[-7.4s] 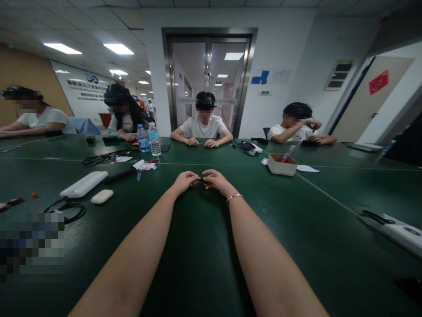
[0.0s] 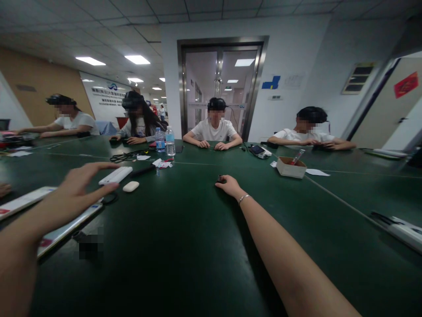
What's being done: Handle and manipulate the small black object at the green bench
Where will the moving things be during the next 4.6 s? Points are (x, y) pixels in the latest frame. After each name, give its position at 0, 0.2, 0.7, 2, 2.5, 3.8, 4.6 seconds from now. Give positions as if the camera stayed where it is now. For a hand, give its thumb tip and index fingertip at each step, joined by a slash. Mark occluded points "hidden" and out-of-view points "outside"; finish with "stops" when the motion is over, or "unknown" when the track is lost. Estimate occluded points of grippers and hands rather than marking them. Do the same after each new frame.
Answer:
right hand: (216, 184)/(219, 183) (216, 184)/(220, 184) (216, 183)/(217, 184) (218, 180)/(217, 175) (219, 179)/(218, 175) stops

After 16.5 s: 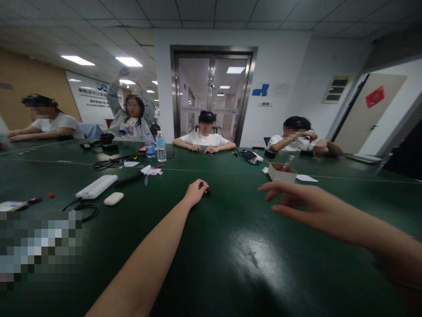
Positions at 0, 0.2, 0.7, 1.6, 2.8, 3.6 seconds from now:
right hand: (278, 210)/(269, 196) (212, 192)/(210, 184) (205, 185)/(207, 181) (211, 185)/(211, 182) (210, 182)/(211, 186) (209, 186)/(209, 187)

